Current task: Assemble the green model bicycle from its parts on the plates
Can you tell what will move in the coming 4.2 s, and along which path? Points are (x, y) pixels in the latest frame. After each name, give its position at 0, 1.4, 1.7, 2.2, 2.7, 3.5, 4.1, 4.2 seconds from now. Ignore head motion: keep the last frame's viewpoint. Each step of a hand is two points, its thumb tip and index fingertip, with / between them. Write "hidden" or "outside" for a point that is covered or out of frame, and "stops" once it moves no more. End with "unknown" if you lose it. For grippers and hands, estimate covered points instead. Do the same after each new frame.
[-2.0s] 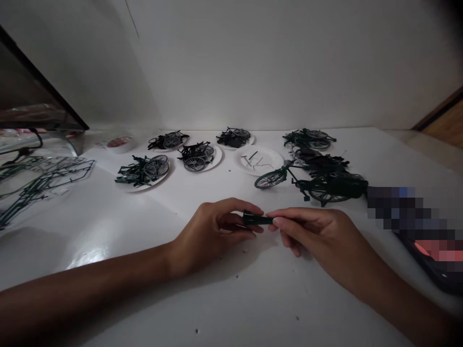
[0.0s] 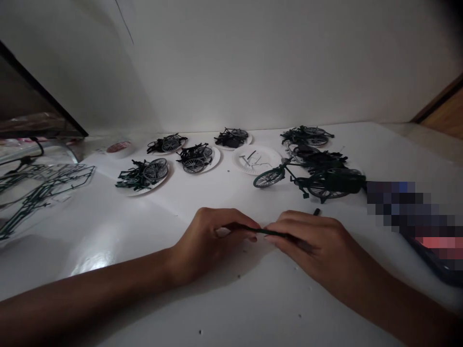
dark green bicycle frame piece: (269, 232) (267, 229) (272, 227) (279, 220) (267, 238) (265, 242) (265, 245) (265, 246)
thin dark rod: hidden hidden (254, 153) (252, 172) (250, 217) hidden hidden hidden
left hand: (256, 234)/(261, 230) (231, 182)/(229, 188) (255, 157)/(251, 151) (264, 142)/(259, 139) (252, 210)/(253, 207) (268, 233)/(265, 229) (272, 239)/(269, 232) (274, 243)/(271, 235)
right hand: (269, 235)/(261, 238) (262, 230)/(256, 232) (270, 228)/(254, 212) (274, 221)/(271, 223) (259, 239)/(262, 249) (258, 249)/(257, 253) (257, 249)/(260, 255) (257, 249)/(262, 256)

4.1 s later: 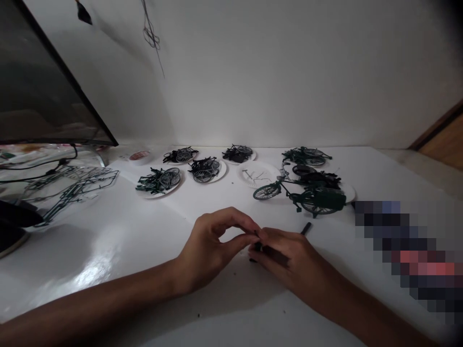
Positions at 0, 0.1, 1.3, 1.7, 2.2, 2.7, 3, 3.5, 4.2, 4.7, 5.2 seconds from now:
dark green bicycle frame piece: (258, 248) (259, 249) (266, 252) (267, 250) (267, 249) (265, 247) (266, 245) (263, 239) (271, 230) (269, 226) (265, 225)
thin dark rod: hidden hidden (259, 237) hidden hidden hidden hidden hidden (251, 215) (232, 209) (247, 225)
left hand: (261, 238)/(260, 233) (263, 241)/(261, 235) (264, 254)/(271, 216) (257, 253)/(272, 237) (256, 252)/(271, 245) (261, 251)/(265, 238) (259, 243)/(260, 239) (254, 237)/(258, 234) (232, 207)/(232, 207) (236, 212)/(236, 213) (256, 233)/(251, 223)
right hand: (252, 251)/(254, 256) (252, 250)/(256, 257) (252, 253)/(259, 264) (253, 251)/(251, 252) (254, 251)/(254, 255) (253, 249)/(263, 260) (257, 246)/(266, 261) (258, 240)/(260, 252) (265, 231)/(267, 242) (264, 228)/(266, 237) (261, 234)/(259, 229)

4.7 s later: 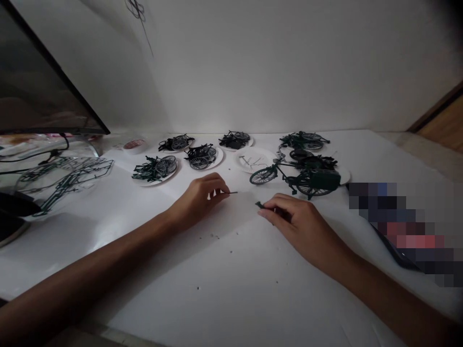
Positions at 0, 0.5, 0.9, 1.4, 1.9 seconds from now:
dark green bicycle frame piece: (265, 207) (261, 207) (256, 211) stops
thin dark rod: (229, 193) (244, 207) stops
left hand: (232, 195)/(233, 197) (252, 214)/(247, 205) (249, 215)/(245, 203) (249, 216)/(245, 204) (249, 214)/(243, 201)
right hand: (260, 210)/(262, 218) (258, 215)/(255, 211) (252, 218)/(255, 215) stops

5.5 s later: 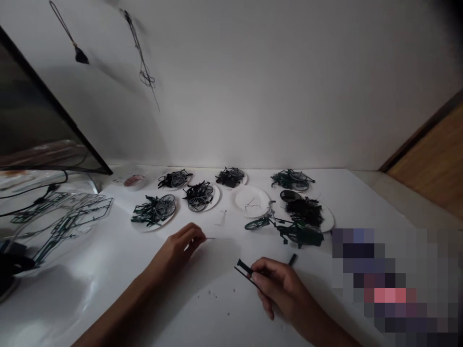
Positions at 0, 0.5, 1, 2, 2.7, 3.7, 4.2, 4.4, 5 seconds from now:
dark green bicycle frame piece: (246, 269) (242, 273) (242, 277) (242, 302) (246, 309) (253, 272) (256, 265) stops
thin dark rod: (243, 274) (240, 280) (241, 286) (241, 308) (241, 322) hidden hidden hidden hidden
thin metal pin: (210, 238) (225, 268) (229, 274) hidden hidden hidden hidden hidden hidden
left hand: (204, 234)/(206, 235) (217, 266)/(217, 266) (219, 272)/(220, 272) (235, 301)/(242, 300) (261, 205)/(260, 199) (234, 258)/(238, 265) (242, 262)/(240, 260) stops
right hand: (249, 269)/(252, 281) (247, 273)/(249, 283) (246, 274)/(246, 283) (243, 299)/(240, 311) (246, 319)/(242, 316) (257, 271)/(255, 271) (260, 266)/(255, 265) stops

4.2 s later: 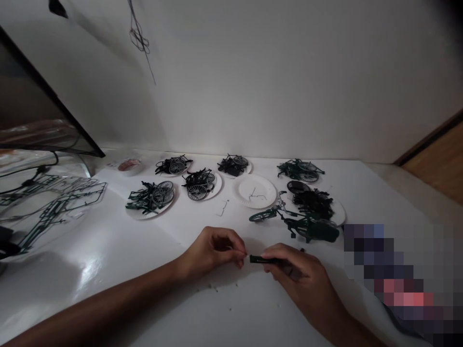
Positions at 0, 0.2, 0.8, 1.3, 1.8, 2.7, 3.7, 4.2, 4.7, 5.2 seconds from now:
dark green bicycle frame piece: (262, 260) (262, 259) (260, 261) (259, 264) (260, 260) (251, 273) (256, 261) (258, 265) stops
left hand: (248, 257)/(245, 254) (249, 257)/(245, 254) (248, 257)/(244, 257) (247, 260)/(244, 259) (247, 257)/(245, 258) (241, 279)/(246, 258) (244, 264)/(244, 261) (244, 267)/(247, 266) (248, 273)/(244, 259) (248, 273)/(244, 265)
right hand: (267, 261)/(261, 260) (270, 263)/(264, 261) (266, 263)/(260, 261) (266, 264)/(259, 265) (265, 263)/(259, 259) (255, 276)/(250, 278) (255, 265)/(255, 279) (256, 267)/(259, 287) (258, 274)/(251, 275) (256, 272)/(251, 279)

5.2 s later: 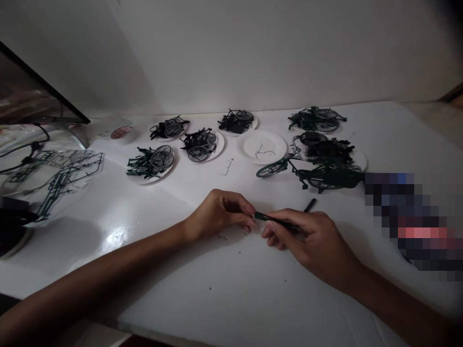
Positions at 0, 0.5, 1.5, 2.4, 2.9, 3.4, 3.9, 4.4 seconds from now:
left hand: (258, 223)/(254, 216) (259, 227)/(251, 219) (258, 230)/(253, 222) (259, 233)/(254, 223) (256, 223)/(261, 218) (257, 223)/(258, 218) stops
right hand: (267, 222)/(261, 228) (267, 228)/(258, 227) (270, 233)/(258, 225) (272, 232)/(260, 224) (274, 224)/(264, 217) (272, 225)/(262, 221) (271, 224)/(263, 220) (271, 225)/(263, 225)

